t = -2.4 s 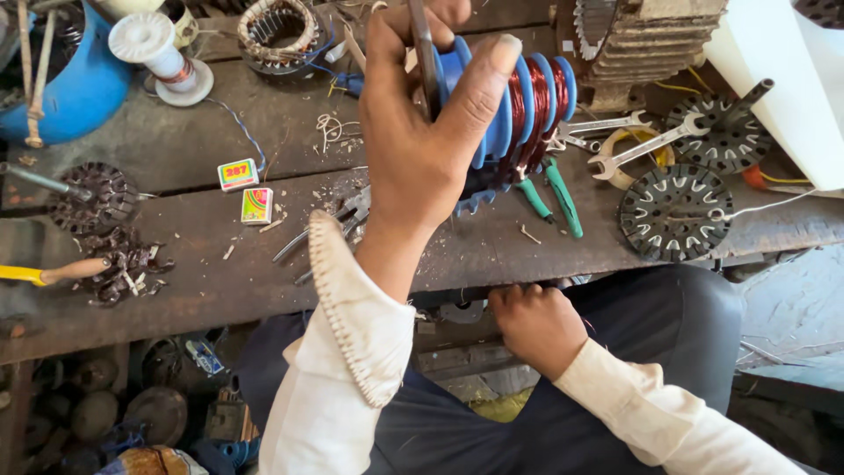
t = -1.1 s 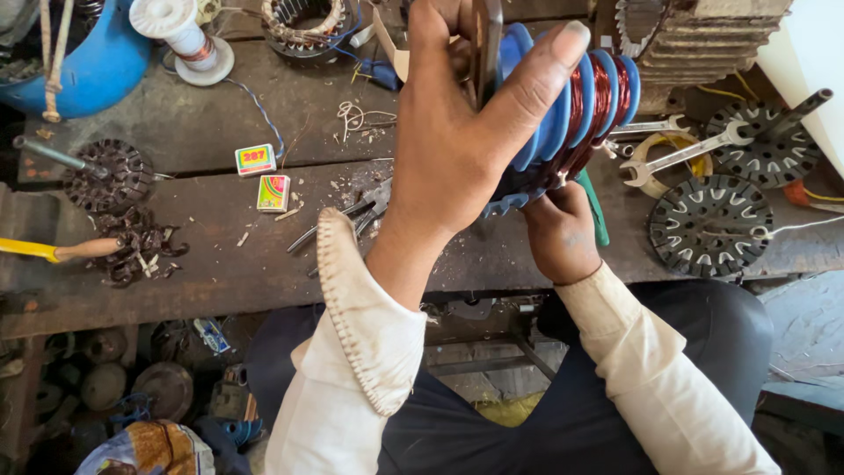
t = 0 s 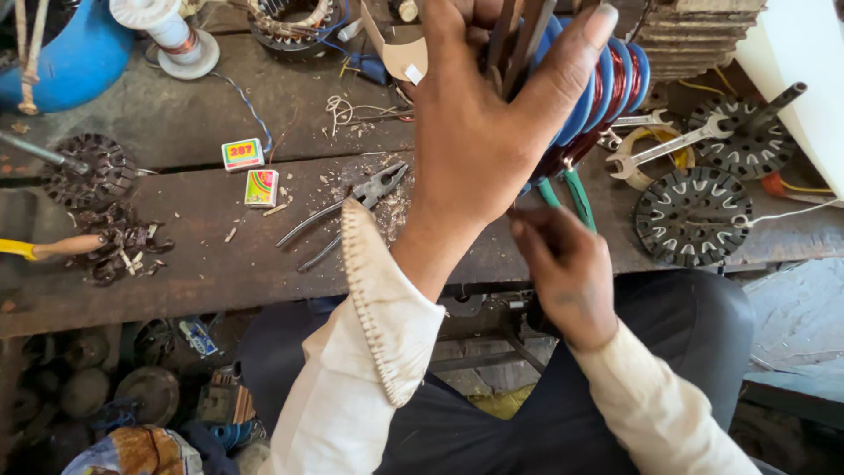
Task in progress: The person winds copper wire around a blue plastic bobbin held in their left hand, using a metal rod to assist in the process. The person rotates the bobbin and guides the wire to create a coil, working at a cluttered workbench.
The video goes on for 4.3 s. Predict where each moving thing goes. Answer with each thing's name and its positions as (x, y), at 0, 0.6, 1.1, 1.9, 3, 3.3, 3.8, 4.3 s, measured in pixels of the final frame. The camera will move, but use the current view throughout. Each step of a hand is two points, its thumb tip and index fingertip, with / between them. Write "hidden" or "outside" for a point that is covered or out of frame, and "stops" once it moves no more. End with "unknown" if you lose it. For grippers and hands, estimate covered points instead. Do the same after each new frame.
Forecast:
blue plastic bobbin with copper coils: (580, 90) (626, 151) (620, 142) (573, 113) (616, 158) (610, 169) (568, 128) (578, 108)
left hand: (592, 42)/(515, 30) (659, 113)/(569, 74) (624, 98)/(562, 60) (553, 55)/(513, 49) (607, 113)/(562, 81) (608, 132)/(561, 96) (535, 59)/(513, 46) (551, 52)/(523, 46)
right hand: (521, 225)/(518, 222) (667, 136)/(681, 113) (577, 104)/(576, 97) (534, 288)/(546, 288) (593, 83)/(561, 79) (518, 136)/(523, 81) (583, 124)/(564, 89) (537, 129)/(548, 86)

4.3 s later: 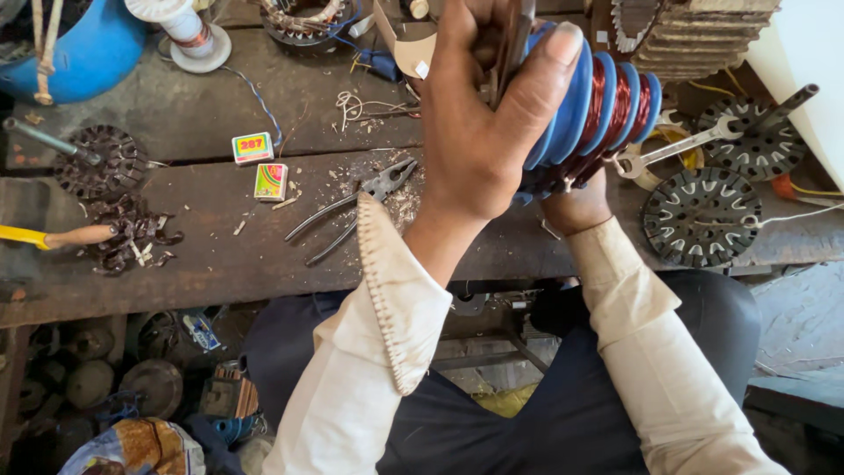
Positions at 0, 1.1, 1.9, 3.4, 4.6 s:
blue plastic bobbin with copper coils: (585, 108) (651, 162) (586, 117) (593, 148) (604, 125)
left hand: (561, 52)/(531, 45) (646, 135)/(589, 88) (548, 66)/(519, 48) (576, 121)/(538, 79) (579, 72)/(540, 49)
right hand: (539, 131)/(551, 88) (639, 64)/(632, 66) (540, 230)/(539, 232) (640, 202)/(649, 194) (547, 199)/(554, 198)

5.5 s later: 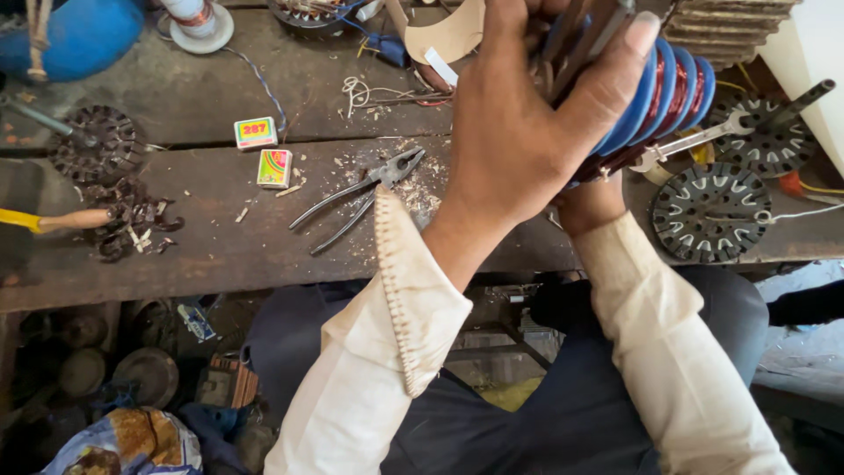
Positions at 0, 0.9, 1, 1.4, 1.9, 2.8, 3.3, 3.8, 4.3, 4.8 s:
blue plastic bobbin with copper coils: (638, 98) (647, 111) (638, 109) (640, 106) (640, 108) (652, 102) (671, 142) (635, 124) (638, 119) (667, 142)
thin copper wire strand: hidden hidden hidden hidden (527, 236) (565, 258) (652, 57) (620, 164) (592, 262) hidden
left hand: (628, 61)/(573, 19) (647, 56)/(572, 33) (634, 62)/(564, 40) (639, 63)/(563, 46) (638, 47)/(567, 36) (651, 58)/(573, 44) (670, 97)/(612, 62) (617, 64)/(577, 48) (622, 67)/(572, 48) (660, 108)/(608, 66)
right hand: (575, 96)/(548, 91) (664, 45)/(630, 31) (635, 72)/(626, 32) (731, 35)/(725, 10) (640, 386)/(611, 341) (592, 300)/(571, 277) (695, 22)/(689, 19) (571, 144)/(558, 158) (613, 317)/(621, 295) (641, 40)/(631, 51)

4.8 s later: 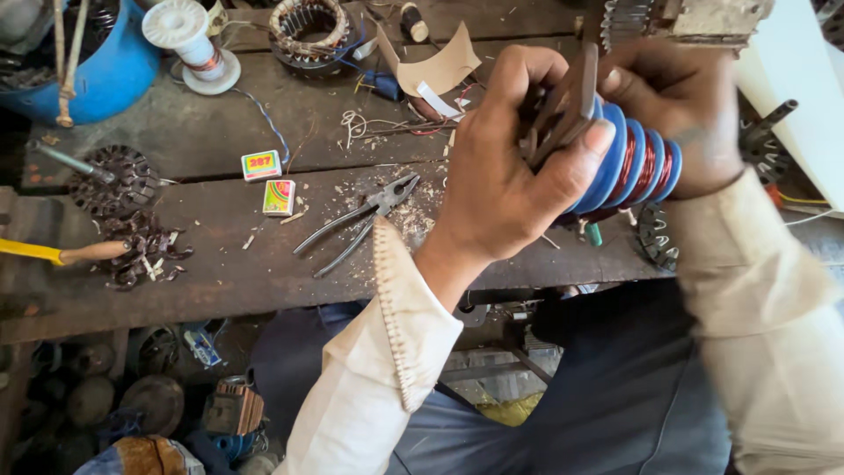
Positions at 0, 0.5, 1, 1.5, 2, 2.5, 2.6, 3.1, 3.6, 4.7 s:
blue plastic bobbin with copper coils: (612, 161) (609, 169) (616, 167) (607, 155) (598, 160) (614, 155) (610, 157) (593, 142) (612, 165) (598, 170)
thin copper wire strand: hidden hidden hidden hidden hidden hidden hidden (554, 254) (601, 103) hidden
left hand: (601, 133)/(560, 97) (595, 129)/(564, 98) (603, 129)/(563, 96) (588, 120)/(550, 93) (582, 128)/(540, 101) (597, 128)/(561, 94) (588, 123)/(551, 97) (567, 104)/(527, 89) (599, 144)/(556, 108) (585, 149)/(539, 113)
right hand: (599, 69)/(592, 78) (537, 132)/(532, 103) (540, 163)/(541, 145) (533, 226)/(541, 202) (673, 221)/(660, 213) (537, 133)/(531, 102) (510, 134)/(515, 103) (564, 281)/(566, 274) (617, 79)/(614, 83) (639, 258)/(644, 257)

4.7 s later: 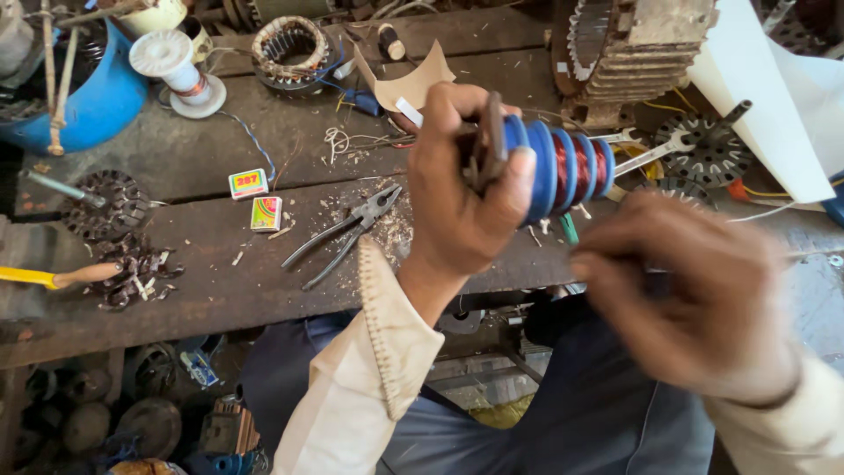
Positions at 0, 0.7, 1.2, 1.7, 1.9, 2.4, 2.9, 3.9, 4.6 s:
blue plastic bobbin with copper coils: (547, 169) (567, 187) (557, 174) (529, 143) (551, 141) (580, 187) (561, 172) (569, 145) (559, 109)
thin copper wire strand: hidden hidden hidden (498, 227) (515, 235) hidden hidden hidden hidden
left hand: (530, 151)/(496, 121) (548, 168)/(515, 125) (535, 155)/(504, 122) (496, 108)/(474, 96) (525, 114)/(488, 101) (563, 176)/(523, 136) (537, 152)/(505, 123) (553, 121)/(503, 95) (553, 109)/(528, 48)
right hand: (590, 248)/(593, 246) (536, 180)/(531, 169) (525, 199)/(524, 204) (507, 234)/(507, 233) (525, 259)/(521, 242) (625, 169)/(632, 148) (546, 151)/(537, 146) (538, 173)/(528, 180) (534, 135)/(516, 131)

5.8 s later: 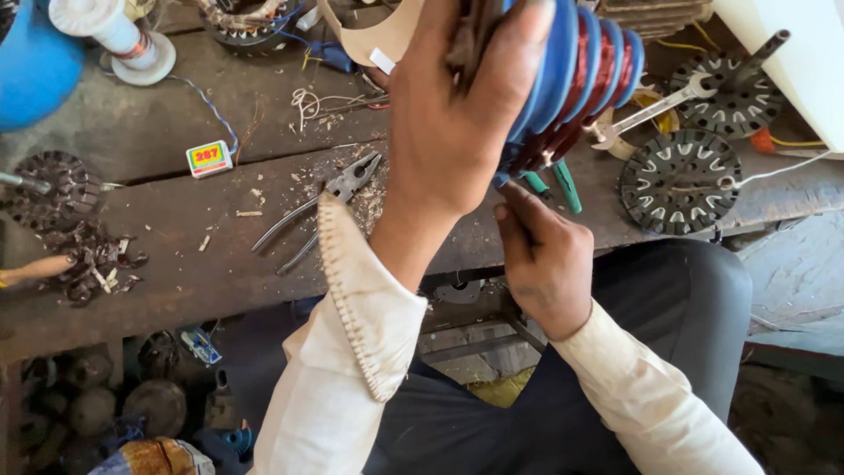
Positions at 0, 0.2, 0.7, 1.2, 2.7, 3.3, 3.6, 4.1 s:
blue plastic bobbin with copper coils: (564, 79) (565, 89) (601, 141) (560, 132) (583, 108) (571, 129) (548, 119) (528, 100)
thin copper wire strand: (500, 193) (521, 224) (609, 75) hidden hidden (553, 57) hidden hidden
left hand: (530, 28)/(517, 3) (533, 48)/(508, 46) (581, 138)/(538, 78) (524, 116)/(514, 71) (573, 108)/(519, 80) (540, 131)/(517, 85) (511, 108)/(499, 66) (479, 94)/(470, 49)
right hand: (503, 208)/(505, 182) (539, 247)/(536, 235) (636, 55)/(642, 57) (559, 101)/(531, 94) (677, 243)/(651, 158) (570, 45)/(566, 21) (519, 110)/(512, 90) (515, 195)/(517, 188)

